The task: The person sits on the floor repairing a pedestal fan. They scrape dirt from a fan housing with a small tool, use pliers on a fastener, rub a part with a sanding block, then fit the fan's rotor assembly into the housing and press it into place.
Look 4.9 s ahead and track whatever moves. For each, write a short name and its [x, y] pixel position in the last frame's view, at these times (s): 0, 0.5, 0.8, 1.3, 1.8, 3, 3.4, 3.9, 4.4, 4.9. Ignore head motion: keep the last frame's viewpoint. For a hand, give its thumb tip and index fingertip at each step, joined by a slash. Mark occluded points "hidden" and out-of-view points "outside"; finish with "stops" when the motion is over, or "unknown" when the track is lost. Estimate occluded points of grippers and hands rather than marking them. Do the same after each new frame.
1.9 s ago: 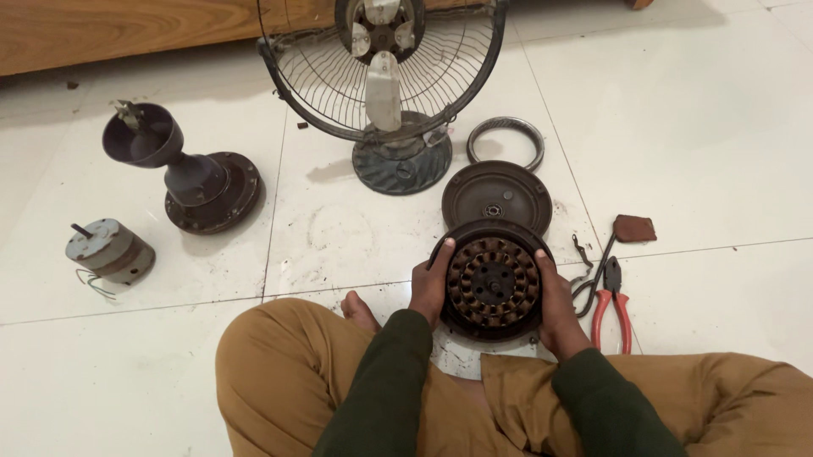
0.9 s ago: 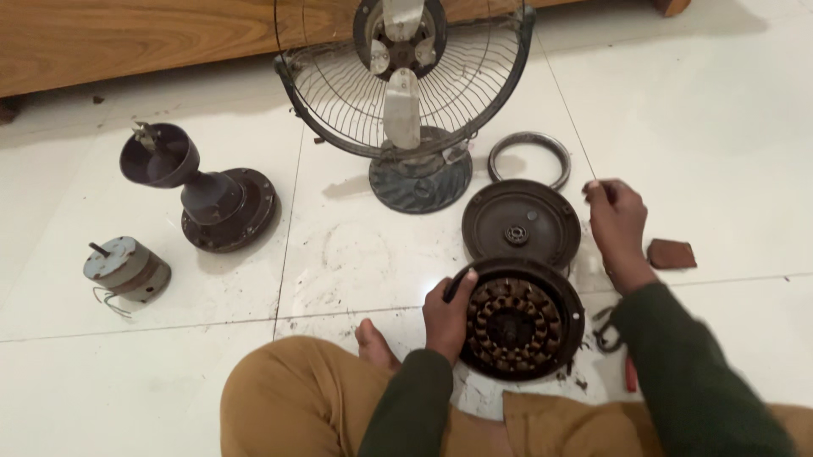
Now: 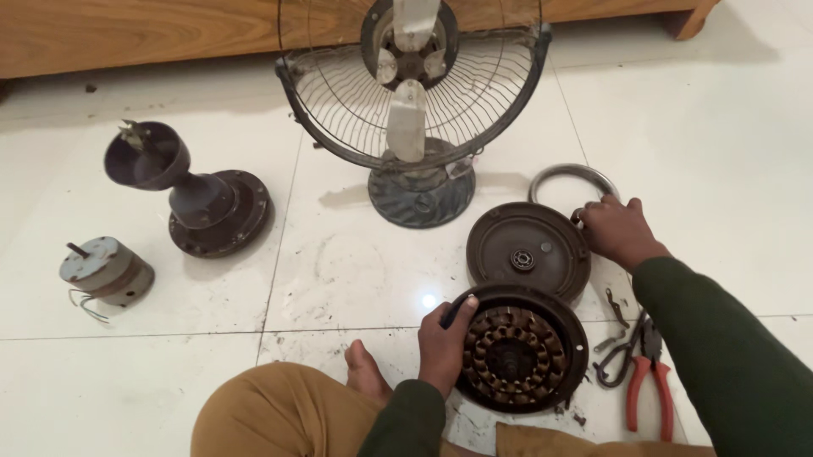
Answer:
fan motor housing with copper coils and shaft: [517, 348] [515, 352] [509, 353] [505, 330] [512, 325] [528, 329] stops
silver metal rotor ring: [573, 197] [684, 253] [657, 279] [514, 325] [515, 323] [531, 331] [529, 338] [522, 328] [527, 335] [526, 324]
left hand: [471, 301]/[468, 329] [477, 301]/[478, 322] [464, 296]/[466, 313] [444, 281]/[460, 308] [448, 277]/[476, 292] [460, 281]/[482, 311] [461, 279]/[481, 304] [455, 276]/[475, 304] [461, 276]/[482, 305] [461, 276]/[483, 305]
right hand: [575, 235]/[570, 220] [638, 246]/[650, 252] [643, 285]/[645, 290] [500, 392]/[489, 347] [517, 384]/[498, 352] [534, 396]/[505, 359] [503, 403]/[502, 372] [567, 318]/[573, 310] [578, 315]/[582, 300] [577, 306]/[579, 296]

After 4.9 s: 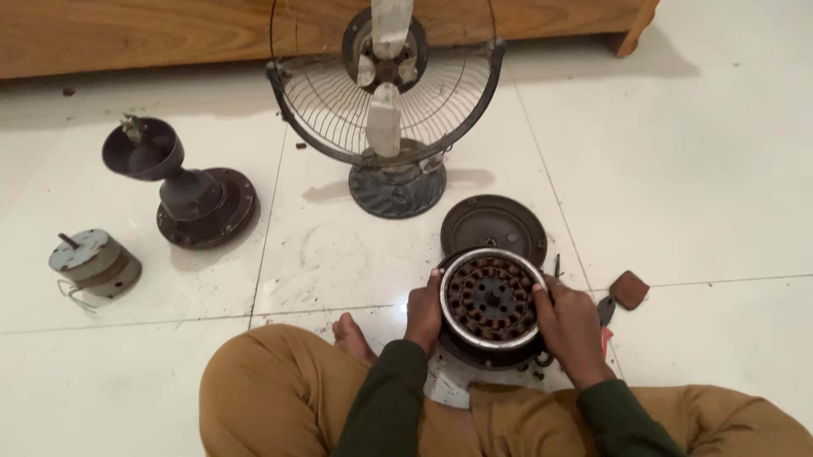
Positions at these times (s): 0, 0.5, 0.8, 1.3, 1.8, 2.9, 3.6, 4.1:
fan motor housing with copper coils and shaft: [490, 305] [489, 312] [484, 298] [408, 277] [369, 261] [364, 242] stops
silver metal rotor ring: [493, 298] [486, 307] [507, 287] [634, 254] [521, 230] [488, 240] [490, 262] [490, 270]
dark round motor cover with center bearing: [493, 235] [493, 235] [493, 235] [493, 235] [493, 235] [493, 235] [491, 261] [491, 270]
left hand: [435, 264]/[457, 292] [434, 262]/[449, 291] [419, 264]/[439, 288] [335, 270]/[358, 296] [303, 298]/[328, 305] [366, 290]/[396, 278] [458, 271]/[447, 272] [445, 276]/[449, 278]
right hand: [538, 285]/[541, 278] [532, 300]/[541, 284] [562, 284]/[570, 264] [660, 284]/[637, 279] [560, 241]/[562, 243] [525, 227]/[545, 224] [509, 279]/[529, 274] [479, 311]/[480, 302]

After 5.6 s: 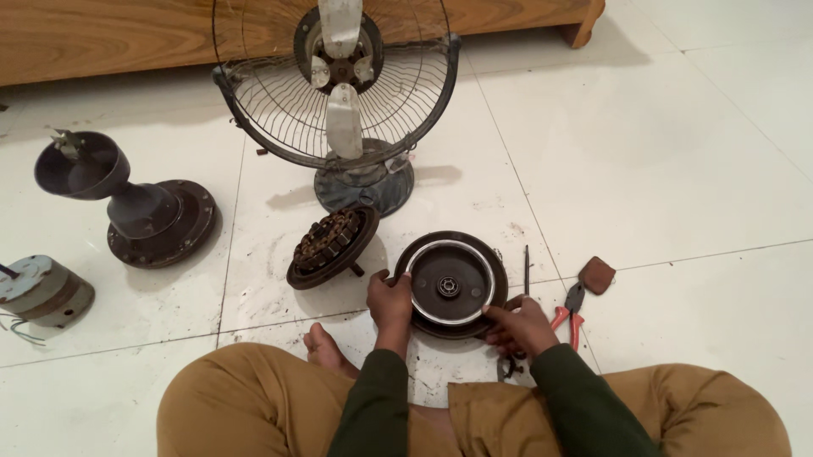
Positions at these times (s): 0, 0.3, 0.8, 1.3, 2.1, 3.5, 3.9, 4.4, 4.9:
fan motor housing with copper coils and shaft: [333, 246] [333, 246] [333, 246] [333, 246] [346, 238] [444, 270] [449, 271] [454, 279] [452, 282]
dark round motor cover with center bearing: [450, 284] [450, 285] [450, 285] [452, 286] [453, 289] [450, 321] stops
left hand: [409, 271]/[389, 270] [416, 277]/[409, 283] [408, 267]/[409, 272] [416, 279]/[392, 263] [370, 258]/[337, 240] [390, 256]/[402, 255] [404, 257]/[408, 273] [413, 268]/[402, 287] [421, 275]/[399, 288]
right hand: [487, 302]/[501, 306] [482, 274]/[500, 270] [476, 290]/[486, 292] [481, 290]/[492, 294] [487, 284]/[503, 289] [483, 258]/[497, 238] [483, 258]/[511, 235] [485, 266]/[514, 247] [482, 267]/[514, 241]

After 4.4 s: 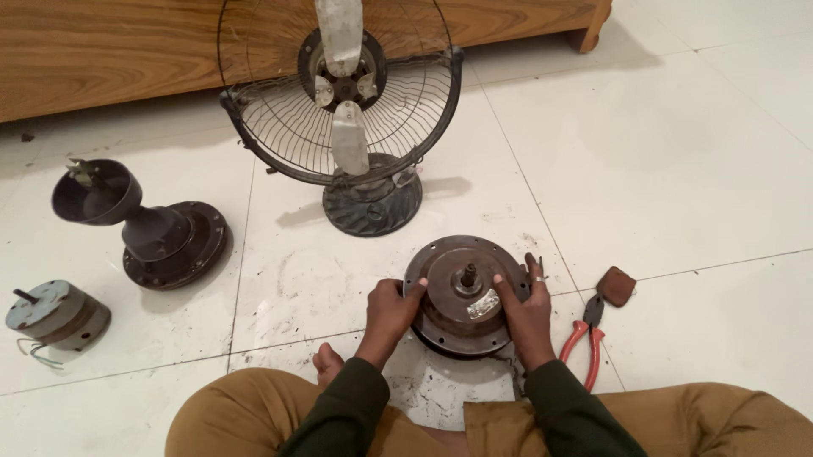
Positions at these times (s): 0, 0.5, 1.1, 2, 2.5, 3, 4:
left hand: [424, 282]/[414, 301] [433, 289]/[411, 303] [426, 271]/[419, 265] [416, 266]/[419, 266] [417, 269]/[427, 274] [404, 261]/[424, 277] [395, 257]/[409, 271]
right hand: [498, 278]/[527, 257] [495, 278]/[527, 250] [498, 282]/[510, 259] [497, 287]/[517, 268] [500, 298]/[524, 273] [520, 319]/[546, 299] [497, 316]/[544, 280]

